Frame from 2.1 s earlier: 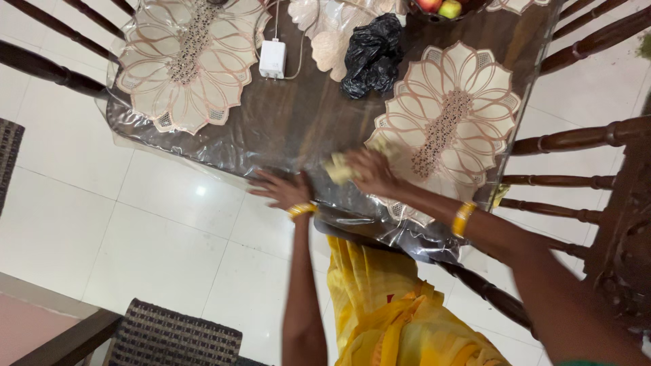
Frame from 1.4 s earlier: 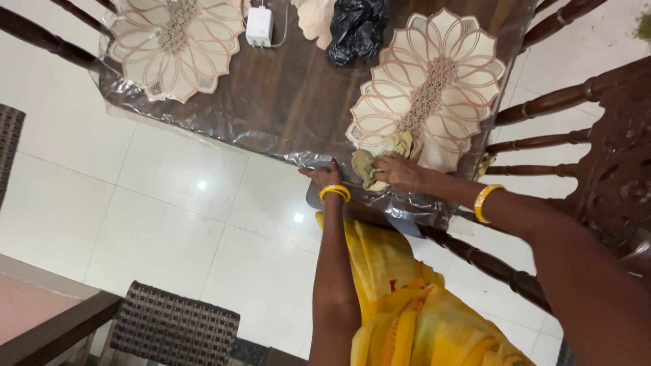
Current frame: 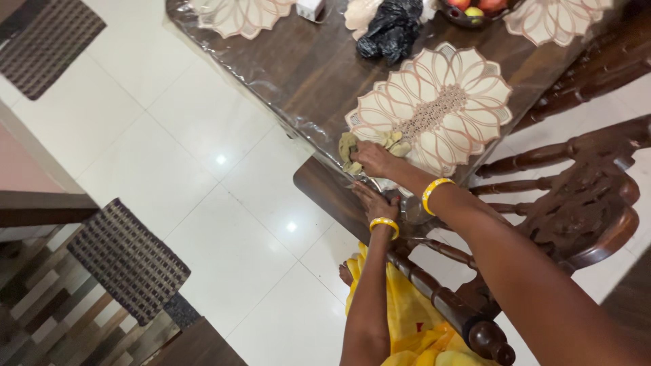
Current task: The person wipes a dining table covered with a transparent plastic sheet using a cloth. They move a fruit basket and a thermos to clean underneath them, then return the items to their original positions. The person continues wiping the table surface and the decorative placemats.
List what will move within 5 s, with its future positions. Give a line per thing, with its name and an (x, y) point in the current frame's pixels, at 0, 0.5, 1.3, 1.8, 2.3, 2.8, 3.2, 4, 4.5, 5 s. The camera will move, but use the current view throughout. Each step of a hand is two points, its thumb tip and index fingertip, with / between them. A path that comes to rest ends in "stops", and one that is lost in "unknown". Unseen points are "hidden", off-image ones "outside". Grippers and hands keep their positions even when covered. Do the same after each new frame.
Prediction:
olive-green cleaning cloth: (362, 150) (355, 146) (402, 150) (405, 150) (404, 148) (367, 117) (344, 85) (343, 93) (341, 145) (350, 114)
left hand: (399, 198)/(354, 183) (398, 198)/(352, 179) (399, 188)/(380, 178) (383, 169)/(369, 164) (380, 163)/(339, 165) (367, 162)/(337, 174) (362, 161)/(340, 171) (368, 163)/(344, 173) (367, 164)/(344, 172) (357, 170)/(339, 173)
right hand: (367, 163)/(356, 159) (364, 162)/(353, 160) (435, 151)/(410, 155) (438, 149)/(412, 150) (426, 158)/(403, 147) (375, 114)/(367, 106) (346, 95)/(336, 83) (342, 113)/(336, 92) (353, 145)/(342, 146) (370, 127)/(347, 121)

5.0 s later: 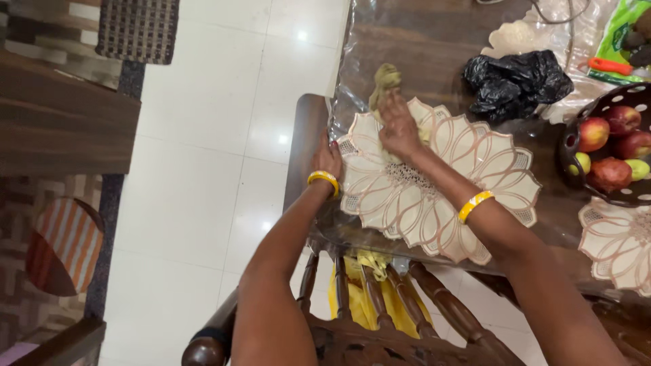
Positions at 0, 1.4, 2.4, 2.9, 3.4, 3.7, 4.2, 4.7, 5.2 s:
olive-green cleaning cloth: (388, 94) (372, 157) (465, 107) (474, 209) (457, 207) (478, 186) (496, 221) (485, 146) (521, 219)
left hand: (336, 141)/(323, 126) (352, 150)/(341, 137) (403, 186)/(359, 145) (396, 161)/(397, 129) (401, 168)/(405, 133) (413, 175)/(411, 132) (431, 190)/(413, 133) (430, 193)/(411, 136) (427, 184)/(409, 153)
right hand: (386, 125)/(378, 96) (380, 181)/(367, 161) (473, 139)/(460, 116) (477, 208)/(468, 211) (467, 225)/(448, 215) (491, 199)/(482, 185) (507, 230)/(491, 210) (490, 177)/(477, 160) (533, 255)/(520, 236)

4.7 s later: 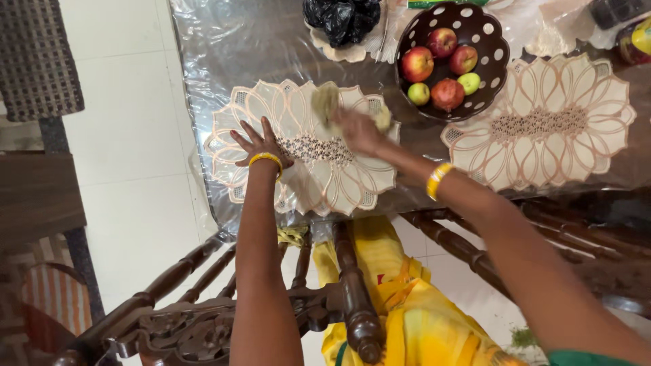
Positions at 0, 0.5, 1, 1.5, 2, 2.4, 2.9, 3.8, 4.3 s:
olive-green cleaning cloth: (334, 107) (392, 161) (415, 176) (403, 157) (372, 145) (311, 143) (297, 118) (250, 144) (246, 173)
left hand: (298, 165)/(263, 119) (290, 158)/(271, 134) (449, 197)/(459, 135) (473, 284)/(474, 260) (376, 199)/(343, 183) (375, 197)/(336, 188) (371, 199)/(329, 193) stops
right hand: (349, 133)/(331, 121) (412, 189)/(396, 176) (415, 178)/(391, 162) (413, 177)/(391, 159) (374, 138)/(356, 131) (322, 165)/(306, 160) (317, 131)/(302, 115) (243, 161)/(233, 154) (260, 180)/(243, 166)

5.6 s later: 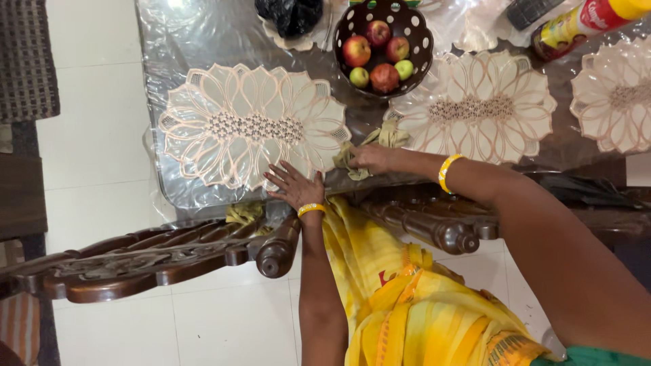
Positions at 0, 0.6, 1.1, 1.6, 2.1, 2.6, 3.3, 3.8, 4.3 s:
olive-green cleaning cloth: (368, 150) (363, 150) (325, 125) (393, 155) (343, 150) (370, 161) (382, 134) (418, 143) (438, 137)
left hand: (319, 171)/(278, 161) (321, 170)/(278, 176) (329, 169)/(287, 191) (330, 170)/(287, 190) (322, 179)/(289, 192) (322, 178)/(288, 190) (321, 175)/(290, 192) (323, 180)/(296, 173) (352, 149)/(321, 140)
right hand: (365, 169)/(355, 168) (368, 165)/(353, 166) (327, 127)/(315, 129) (403, 168)/(389, 172) (333, 176)/(317, 165) (376, 178)/(366, 174) (392, 138)/(376, 132) (419, 156)/(398, 150) (419, 63)/(417, 73)

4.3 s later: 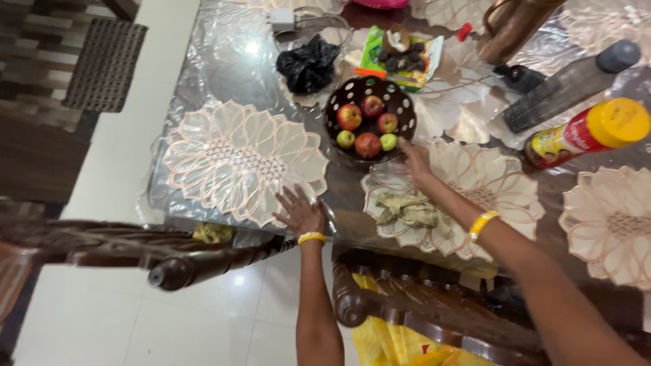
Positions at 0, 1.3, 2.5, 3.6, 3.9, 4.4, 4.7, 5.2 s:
olive-green cleaning cloth: (409, 211) (407, 194) (375, 114) (435, 153) (461, 138) (410, 164) stops
transparent plastic table sheet: (412, 137) (412, 137) (412, 137) (412, 137) (412, 137) (402, 139) (389, 138) (404, 147)
left hand: (321, 199)/(294, 183) (320, 196)/(296, 181) (320, 199)/(298, 181) (326, 207)/(311, 186) (306, 223)/(272, 226) (304, 225)/(301, 226) (305, 231)/(305, 228) (310, 228)/(317, 232)
right hand: (402, 139)/(402, 148) (390, 183)/(389, 180) (369, 130)/(364, 109) (479, 121)/(475, 133) (501, 98)/(492, 108) (318, 160)/(325, 165) (298, 153)/(298, 153) (285, 173)/(286, 171)

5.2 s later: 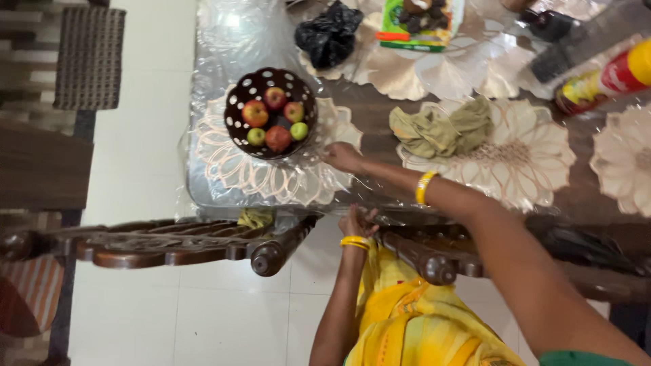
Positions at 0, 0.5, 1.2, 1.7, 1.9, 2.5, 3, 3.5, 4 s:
olive-green cleaning cloth: (442, 129) (447, 129) (423, 176) (420, 153) (426, 144) (428, 111) (424, 109) (424, 118) (414, 124)
transparent plastic table sheet: (422, 114) (425, 119) (435, 110) (431, 100) (430, 97) (427, 79) (422, 77) (421, 81) (415, 81)
left hand: (354, 206)/(359, 208) (355, 183)/(363, 176) (348, 178)/(361, 167) (349, 181)/(359, 168) (347, 172)/(358, 160) (368, 147)/(359, 132) (356, 116)/(362, 110) (356, 127)/(361, 122) (359, 141)/(363, 138)
right hand: (324, 156)/(323, 154) (425, 145)/(424, 132) (414, 219)/(405, 211) (409, 183)/(408, 182) (429, 166)/(429, 168) (420, 114)/(422, 117) (414, 127)/(413, 123) (394, 142)/(396, 137) (375, 140)/(372, 135)

